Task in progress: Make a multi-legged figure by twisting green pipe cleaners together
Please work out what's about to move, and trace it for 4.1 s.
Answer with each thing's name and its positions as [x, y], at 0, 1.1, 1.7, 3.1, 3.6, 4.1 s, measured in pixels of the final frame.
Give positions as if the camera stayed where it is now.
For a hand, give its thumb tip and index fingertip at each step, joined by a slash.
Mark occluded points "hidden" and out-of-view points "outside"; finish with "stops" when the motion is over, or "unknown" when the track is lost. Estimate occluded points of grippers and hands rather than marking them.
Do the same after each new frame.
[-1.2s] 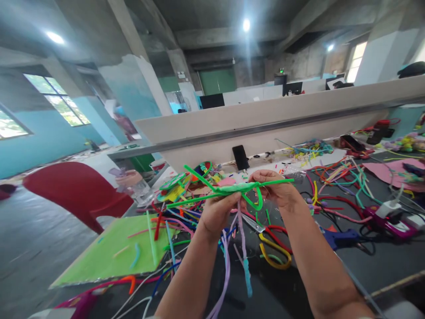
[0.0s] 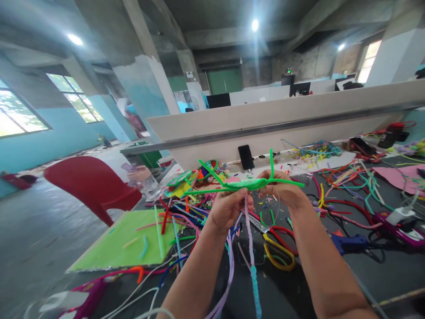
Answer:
green pipe cleaner figure with a lilac and blue strand: [244, 184] [241, 184] [235, 181] [248, 171] [241, 176] [243, 176]
left hand: [246, 190]/[248, 195] [246, 189]/[248, 192] [243, 186]/[245, 185] [223, 182]/[220, 175] [219, 177]/[215, 178] [220, 179]/[215, 179]
right hand: [261, 191]/[259, 181] [255, 177]/[258, 172] [245, 180]/[242, 180] [252, 175]/[253, 177] [245, 181]/[247, 185] [246, 181]/[245, 187]

